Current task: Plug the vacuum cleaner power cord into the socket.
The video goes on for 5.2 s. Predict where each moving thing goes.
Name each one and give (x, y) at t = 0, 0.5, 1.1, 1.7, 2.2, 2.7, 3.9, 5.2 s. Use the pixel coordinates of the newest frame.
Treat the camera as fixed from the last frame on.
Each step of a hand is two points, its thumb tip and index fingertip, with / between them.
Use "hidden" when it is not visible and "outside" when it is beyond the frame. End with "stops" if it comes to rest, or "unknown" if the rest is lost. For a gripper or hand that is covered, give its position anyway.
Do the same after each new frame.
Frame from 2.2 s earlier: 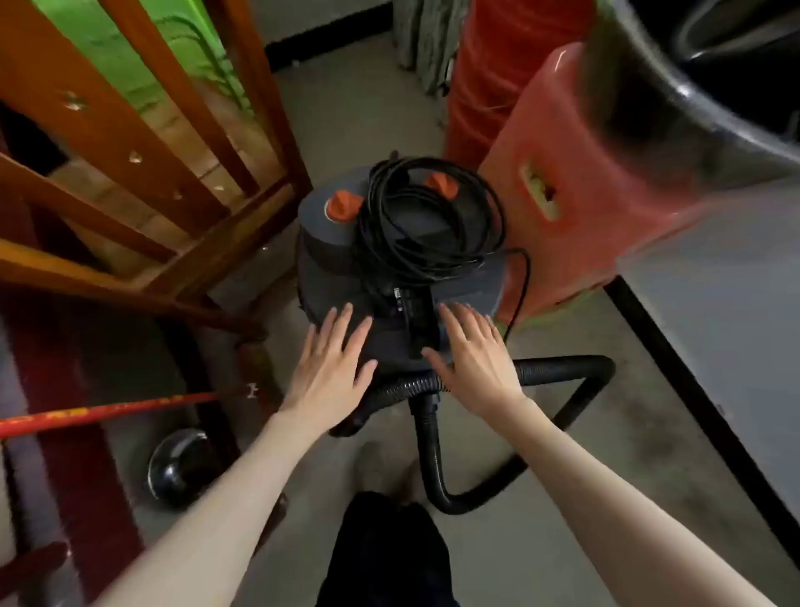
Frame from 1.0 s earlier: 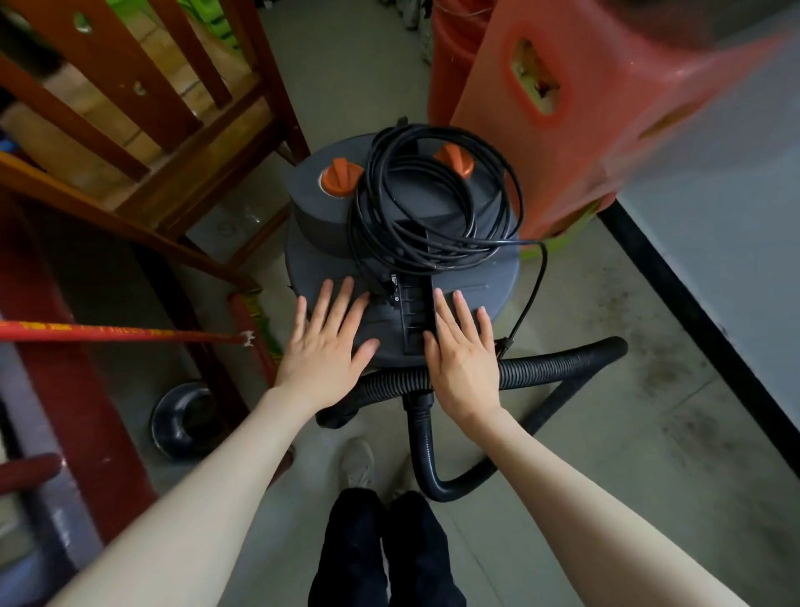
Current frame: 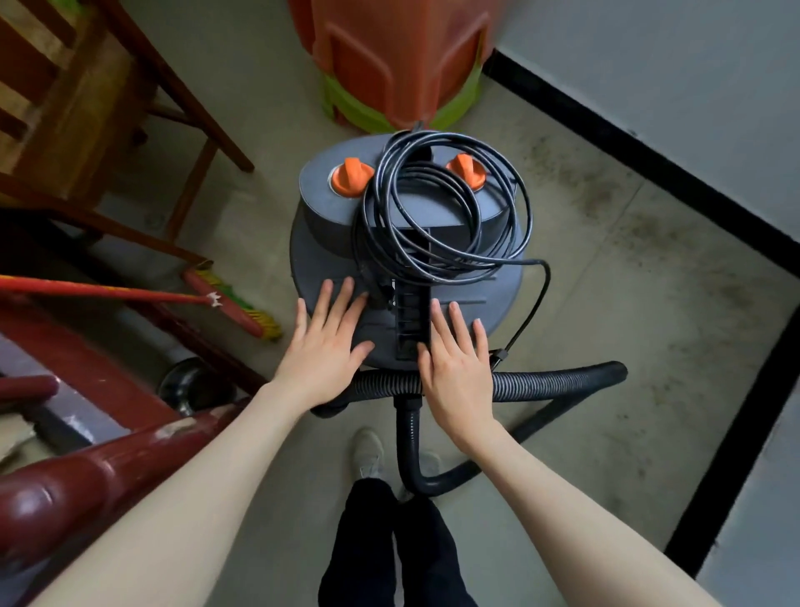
gray canister vacuum cleaner: (404, 257) (423, 337) (370, 475) (303, 572) outside outside (260, 589) (260, 589)
black power cord with plug: (444, 207) (444, 207) (444, 207) (444, 207) (444, 207) (444, 207) (382, 536) outside
left hand: (370, 336)/(360, 285) (367, 418)/(371, 362) (283, 578)/(299, 515) outside outside outside outside unknown
right hand: (426, 341)/(431, 308) (423, 437)/(435, 402) outside/(363, 576) outside outside outside outside unknown

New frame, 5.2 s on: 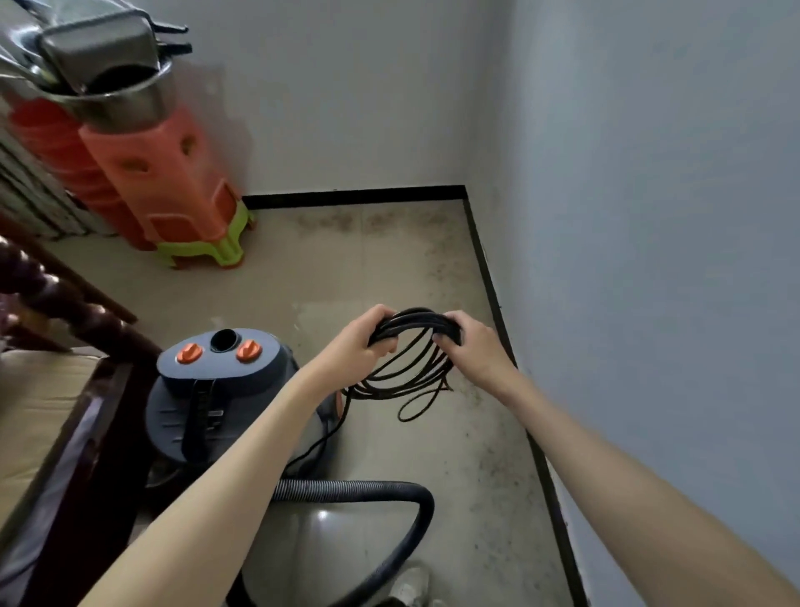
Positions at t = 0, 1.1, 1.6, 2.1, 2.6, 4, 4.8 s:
black power cord with plug: (408, 353) (377, 210) (357, 155) (330, 138) (293, 137) (323, 129) (413, 188)
left hand: (393, 339)/(403, 327) (367, 190)/(364, 182) (340, 133)/(337, 129) (306, 106)/(303, 103) (261, 81)/(261, 82) (329, 70)/(334, 62) (438, 140)/(438, 144)
right hand: (432, 334)/(434, 320) (380, 199)/(391, 188) (355, 131)/(363, 128) (321, 96)/(328, 104) (277, 96)/(273, 100) (355, 53)/(349, 58) (469, 133)/(466, 139)

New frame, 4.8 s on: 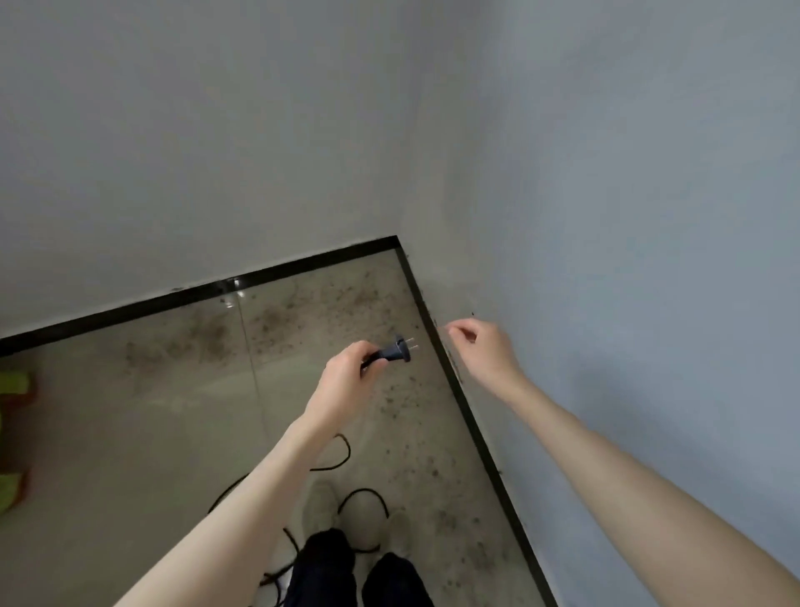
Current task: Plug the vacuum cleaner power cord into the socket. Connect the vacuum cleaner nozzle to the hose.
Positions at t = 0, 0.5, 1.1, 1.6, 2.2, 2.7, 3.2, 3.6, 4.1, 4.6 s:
black power cord with plug: (340, 444) (439, 326) (453, 320) (459, 319) (461, 320) (279, 602) (279, 602) (279, 602) (279, 602) (270, 602)
left hand: (379, 356)/(378, 352) (446, 327)/(446, 323) (457, 321)/(457, 318) (460, 321)/(457, 324) (464, 322)/(454, 321) (387, 280)/(382, 238) (236, 436)/(208, 367) outside outside (318, 568)/(314, 552)
right hand: (450, 327)/(441, 327) (494, 327)/(491, 297) (494, 323)/(489, 294) (493, 323)/(489, 294) (500, 324)/(493, 294) (430, 287)/(441, 244) (337, 426)/(330, 351) outside/(292, 538) (337, 572)/(321, 545) (326, 530)/(313, 511)

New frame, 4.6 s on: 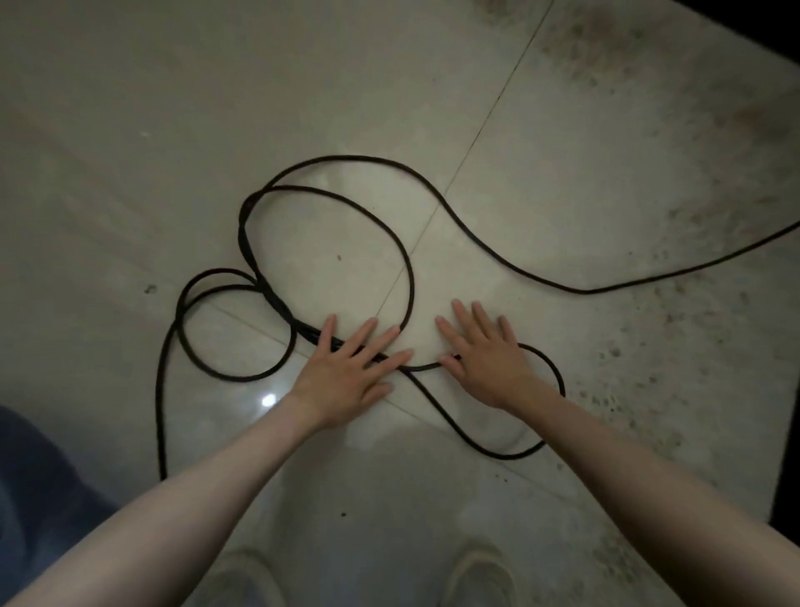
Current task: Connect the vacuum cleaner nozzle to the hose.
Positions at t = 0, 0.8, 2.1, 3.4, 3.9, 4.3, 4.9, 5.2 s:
black power cord with plug: (350, 300) (185, 280) outside stops
left hand: (383, 387)/(386, 365) (290, 330)/(259, 285) unknown
right hand: (439, 353)/(438, 311) (353, 325)/(350, 287) unknown

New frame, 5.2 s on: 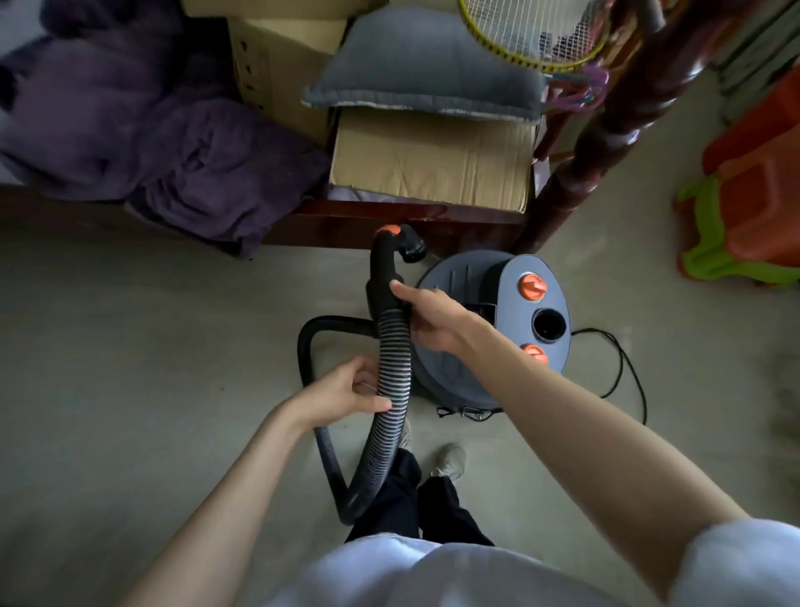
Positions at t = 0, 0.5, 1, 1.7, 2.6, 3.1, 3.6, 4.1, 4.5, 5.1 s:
black vacuum hose with orange-trimmed nozzle: (394, 363) (432, 385) (522, 422) outside (614, 475) (622, 486) (747, 498) outside outside outside
left hand: (390, 404)/(387, 377) (441, 304)/(447, 301) (573, 404)/(565, 364) outside (533, 367)/(537, 342) (538, 356)/(550, 345) (764, 413)/(770, 406) outside outside outside
right hand: (385, 285)/(383, 303) (458, 371)/(445, 366) (584, 272)/(588, 298) outside (655, 384)/(654, 392) (675, 395)/(671, 401) outside outside outside outside

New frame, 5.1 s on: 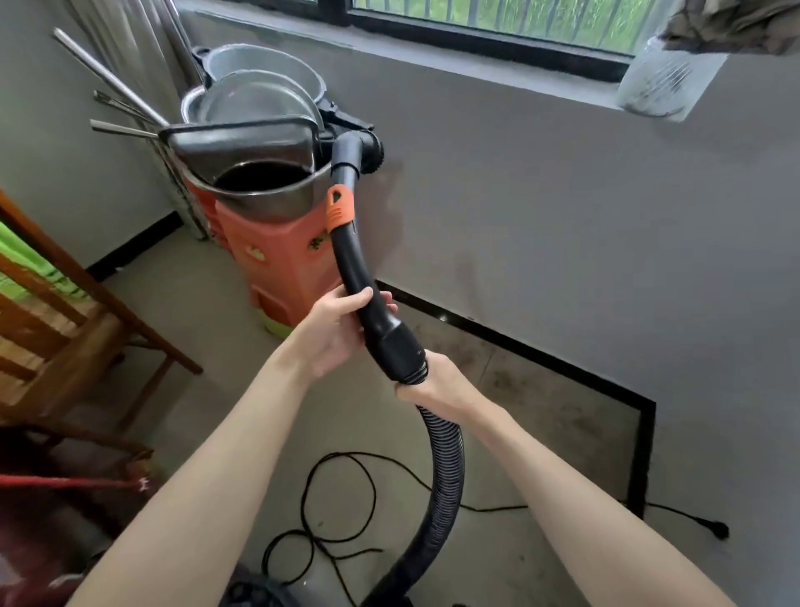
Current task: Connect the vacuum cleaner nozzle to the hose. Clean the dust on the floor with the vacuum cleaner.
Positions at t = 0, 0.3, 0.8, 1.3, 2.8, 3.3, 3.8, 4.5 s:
black vacuum hose with orange-trimmed nozzle: (398, 350) (429, 295) (420, 317) (406, 353) (410, 361) (418, 367) (402, 361) (398, 369)
left hand: (374, 287)/(379, 287) (403, 235)/(398, 236) (404, 262)/(402, 267) (385, 320)/(386, 325) (399, 332)/(403, 340) (412, 338)/(415, 346) (391, 331)/(395, 340) (384, 340)/(385, 348)
right hand: (400, 394)/(412, 382) (430, 329)/(435, 308) (411, 342)/(415, 327) (400, 359)/(406, 352) (403, 360)/(408, 360) (411, 366)/(417, 367) (395, 361)/(401, 361) (392, 367)/(397, 370)

